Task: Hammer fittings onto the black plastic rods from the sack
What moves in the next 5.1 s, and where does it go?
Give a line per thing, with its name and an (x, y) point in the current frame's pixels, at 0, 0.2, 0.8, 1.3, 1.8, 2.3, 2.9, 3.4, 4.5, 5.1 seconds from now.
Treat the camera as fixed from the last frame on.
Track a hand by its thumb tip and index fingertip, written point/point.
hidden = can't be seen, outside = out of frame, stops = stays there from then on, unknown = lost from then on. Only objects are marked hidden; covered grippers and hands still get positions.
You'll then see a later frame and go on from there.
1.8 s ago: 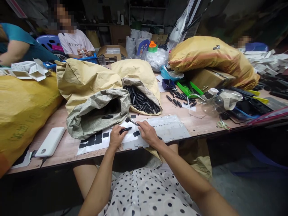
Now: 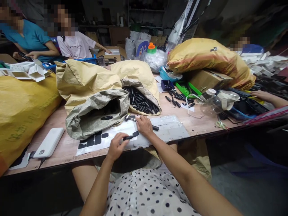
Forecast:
small hammer with black handle: (142, 122) (142, 123) (142, 122) (142, 122) (142, 125) (143, 136) (141, 126) (140, 120) stops
black plastic rod: (129, 137) (132, 163) hidden hidden hidden hidden hidden hidden hidden hidden
black plastic rod: (107, 118) (107, 118) (108, 121) (114, 121) (122, 131) (122, 131) (122, 131) (122, 131) hidden hidden
black plastic rod: hidden hidden hidden hidden hidden hidden hidden hidden (103, 111) (119, 125)
left hand: (127, 140)/(129, 138) (131, 164)/(133, 163) (114, 122)/(116, 121) (115, 123)/(116, 120) (122, 132)/(123, 130) (122, 132)/(124, 129) (123, 132)/(124, 130) (123, 134)/(124, 132) (107, 110)/(107, 111) (118, 126)/(118, 124)
right hand: (137, 121)/(135, 119) (136, 121)/(135, 119) (136, 121)/(135, 120) (136, 121)/(135, 119) (136, 122)/(133, 119) (137, 133)/(132, 129) (135, 124)/(130, 121) (134, 120)/(132, 118) stops

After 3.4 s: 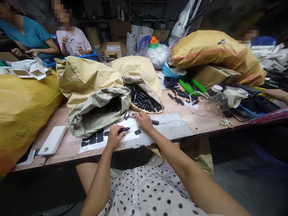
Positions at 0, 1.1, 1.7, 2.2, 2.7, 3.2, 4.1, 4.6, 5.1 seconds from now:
small hammer with black handle: (142, 119) (142, 120) (141, 120) (142, 120) (146, 133) (144, 135) (139, 120) stops
black plastic rod: hidden (105, 109) (121, 123) (125, 130) (125, 129) (125, 129) (123, 129) (126, 145) (129, 161)
left hand: (125, 132)/(125, 130) (109, 109)/(109, 110) (119, 125)/(119, 123) (125, 131)/(125, 129) (125, 130)/(126, 128) (125, 131)/(126, 129) (125, 131)/(125, 130) (132, 159)/(129, 163) (136, 167)/(134, 169)
right hand: (136, 119)/(133, 117) (135, 119)/(133, 117) (135, 119)/(133, 118) (135, 119)/(133, 118) (139, 131)/(135, 127) (136, 131)/(131, 129) (133, 120)/(131, 119) stops

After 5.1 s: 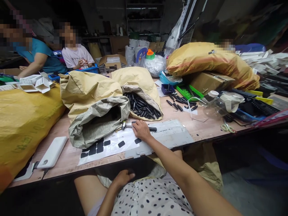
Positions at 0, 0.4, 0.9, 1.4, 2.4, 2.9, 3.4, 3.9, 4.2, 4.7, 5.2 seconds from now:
small hammer with black handle: (140, 127) (140, 128) (140, 128) (140, 128) (148, 143) (145, 140) (145, 127) stops
black plastic rod: hidden hidden hidden (129, 140) (126, 138) (126, 138) (128, 138) (132, 168) hidden hidden hidden
left hand: (138, 179)/(136, 180) (115, 116)/(117, 119) (114, 118)/(112, 118) (128, 140)/(129, 137) (128, 139)/(128, 137) (128, 139)/(128, 139) (128, 140)/(128, 138) (133, 170)/(134, 167) (139, 174)/(140, 172) (110, 117)/(109, 116) (111, 121)/(110, 120)
right hand: (133, 127)/(132, 126) (133, 128)/(132, 127) (133, 128)/(131, 126) (133, 128)/(132, 126) (140, 140)/(135, 136) (137, 138)/(132, 135) (138, 127)/(136, 126) stops

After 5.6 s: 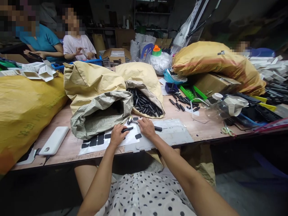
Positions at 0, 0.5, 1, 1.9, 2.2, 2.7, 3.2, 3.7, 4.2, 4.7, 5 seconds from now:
small hammer with black handle: (145, 125) (146, 132) (143, 133) (145, 124) (144, 124) (144, 123) (144, 124) (144, 124) (147, 135) (144, 138) (144, 133)
black plastic rod: (127, 130) (127, 129) (127, 129) (132, 139) (131, 162) hidden hidden hidden hidden hidden hidden
left hand: (127, 131)/(127, 129) (126, 130)/(128, 128) (126, 131)/(127, 128) (131, 142)/(133, 140) (131, 165)/(133, 162) (132, 130)/(132, 130) (118, 112)/(117, 111) (126, 135)/(128, 133) stops
right hand: (138, 123)/(136, 121) (140, 129)/(135, 125) (137, 131)/(132, 127) (138, 122)/(136, 120) (139, 122)/(136, 120) (138, 122)/(136, 121) (138, 122)/(136, 121) (138, 122)/(136, 120) (140, 131)/(134, 128) (137, 135)/(131, 132) (136, 130)/(132, 127)

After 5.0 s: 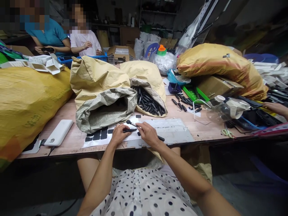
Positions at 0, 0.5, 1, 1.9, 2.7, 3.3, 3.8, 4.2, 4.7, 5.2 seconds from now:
small hammer with black handle: (145, 131) (144, 121) (143, 121) (143, 122) (142, 121) (148, 131) (144, 133) (143, 121) stops
black plastic rod: (129, 130) (130, 131) (136, 158) hidden hidden hidden hidden hidden hidden hidden
black plastic rod: hidden hidden hidden hidden (126, 128) (126, 127) (126, 128) (127, 128) (128, 135) hidden
left hand: (129, 133)/(129, 130) (128, 133)/(129, 131) (135, 162)/(136, 159) (105, 111)/(104, 111) (126, 129)/(127, 127) (126, 129)/(127, 127) (126, 129)/(127, 128) (127, 130)/(128, 128) (130, 138)/(131, 136) (132, 162)/(133, 159)
right hand: (138, 127)/(134, 124) (137, 120)/(135, 118) (137, 120)/(135, 118) (136, 120)/(134, 119) (136, 120)/(134, 117) (140, 128)/(136, 125) (137, 130)/(132, 126) (136, 120)/(132, 118) stops

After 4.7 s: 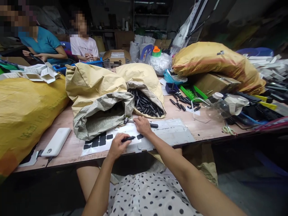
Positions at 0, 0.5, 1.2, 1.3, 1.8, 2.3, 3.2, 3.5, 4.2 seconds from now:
small hammer with black handle: (141, 123) (141, 123) (140, 123) (140, 123) (140, 123) (141, 123) (146, 136) (144, 136) (142, 125)
black plastic rod: hidden hidden hidden hidden (108, 116) (126, 134) (128, 134) (128, 134) (129, 141)
left hand: (130, 141)/(131, 139) (135, 165)/(135, 162) (109, 114)/(108, 114) (111, 112)/(109, 111) (111, 116)/(109, 116) (126, 136)/(126, 133) (127, 136)/(128, 134) (128, 137)/(128, 135) (129, 144)/(130, 142)
right hand: (135, 122)/(132, 120) (134, 122)/(132, 120) (134, 122)/(132, 121) (134, 123)/(132, 121) (134, 122)/(132, 120) (135, 122)/(132, 120) (139, 135)/(133, 129) (136, 134)/(131, 130) (134, 123)/(132, 121)

